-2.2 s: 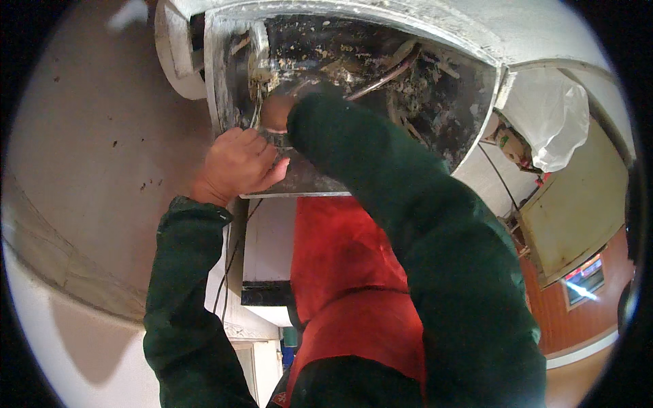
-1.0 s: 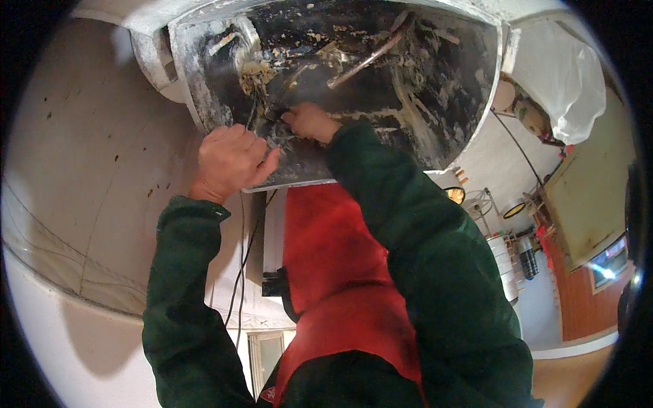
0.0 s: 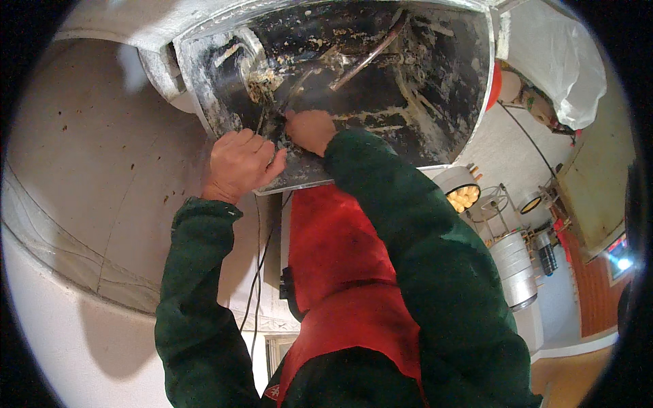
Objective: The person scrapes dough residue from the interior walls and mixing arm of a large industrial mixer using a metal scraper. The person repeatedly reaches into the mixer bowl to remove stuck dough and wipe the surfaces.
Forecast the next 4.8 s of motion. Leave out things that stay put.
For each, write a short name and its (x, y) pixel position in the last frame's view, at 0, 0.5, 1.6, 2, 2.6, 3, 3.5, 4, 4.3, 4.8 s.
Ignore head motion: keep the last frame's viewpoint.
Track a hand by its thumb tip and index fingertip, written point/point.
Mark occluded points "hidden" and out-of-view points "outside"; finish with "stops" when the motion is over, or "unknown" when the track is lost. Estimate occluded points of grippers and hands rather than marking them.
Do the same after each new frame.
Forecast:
small metal scraper: (280, 115) (267, 103) (299, 70) (292, 57) (280, 83) (273, 90) (286, 84) (275, 85) (273, 83) (271, 61)
left hand: (280, 149)/(263, 158) (280, 148)/(265, 158) (282, 151)/(265, 159) (283, 149)/(264, 156) (272, 133)/(252, 136) (267, 126)/(247, 135) (270, 126)/(246, 134) (271, 124)/(247, 131) (273, 132)/(247, 137) (270, 135)/(246, 136)
right hand: (290, 124)/(294, 119) (267, 107)/(276, 113) (291, 79)/(298, 86) (302, 84)/(298, 80) (288, 94)/(293, 96) (273, 98)/(285, 97) (298, 96)/(298, 84) (287, 88)/(290, 87) (280, 89)/(284, 88) (273, 73)/(282, 72)

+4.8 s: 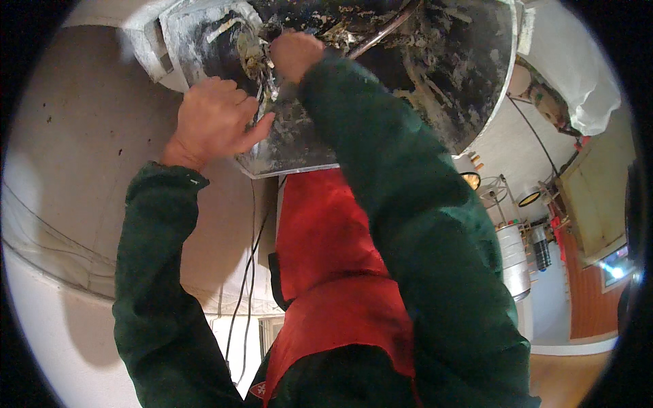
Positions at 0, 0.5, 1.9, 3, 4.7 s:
small metal scraper: (270, 37) (266, 35) (264, 25) (248, 53) (244, 44)
left hand: (266, 115)/(240, 116) (268, 119)/(244, 115) (266, 113)/(240, 114) (269, 113)/(242, 115) (267, 88)/(244, 102)
right hand: (272, 49)/(282, 48) (273, 46)/(272, 42) (273, 31)/(288, 26) (256, 62)/(264, 57) (247, 43)/(259, 40)

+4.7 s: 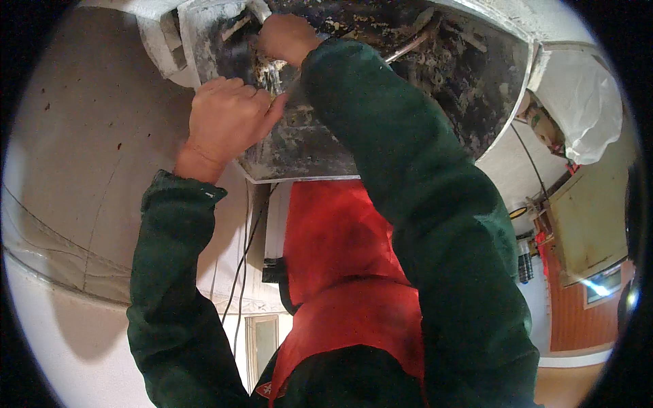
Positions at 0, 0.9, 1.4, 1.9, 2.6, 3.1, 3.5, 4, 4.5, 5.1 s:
small metal scraper: (254, 43) (263, 35) hidden hidden (261, 73) hidden hidden hidden (261, 44) (265, 41)
left hand: (279, 96)/(254, 108) (275, 103)/(251, 116) (277, 105)/(253, 117) (276, 106)/(252, 119) (274, 115)/(251, 122) (276, 107)/(251, 117) (277, 107)/(253, 117) (282, 110)/(257, 114) (280, 110)/(254, 119) (281, 107)/(257, 114)
right hand: (258, 42)/(269, 40) (267, 38)/(272, 33) (283, 37)/(283, 34) (272, 35)/(278, 33) (251, 90)/(260, 76) (283, 55)/(285, 52) (255, 61)/(260, 58) (274, 49)/(274, 46) (268, 44)/(271, 39) (259, 44)/(268, 45)

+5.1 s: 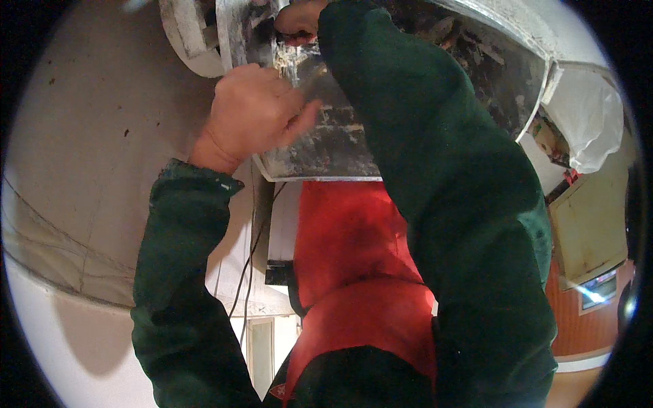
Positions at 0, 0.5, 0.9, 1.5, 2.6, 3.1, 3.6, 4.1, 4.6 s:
small metal scraper: (282, 38) (280, 41) (290, 30) (293, 81) (279, 62) (292, 68) (295, 75) (290, 82) (283, 63)
right hand: (275, 40)/(284, 42) (280, 37)/(294, 41) (297, 41)/(301, 41) (301, 90)/(305, 92) (290, 66)/(293, 65) (300, 76)/(305, 73) (308, 81)/(311, 77) (300, 90)/(304, 84) (295, 76)/(298, 77)

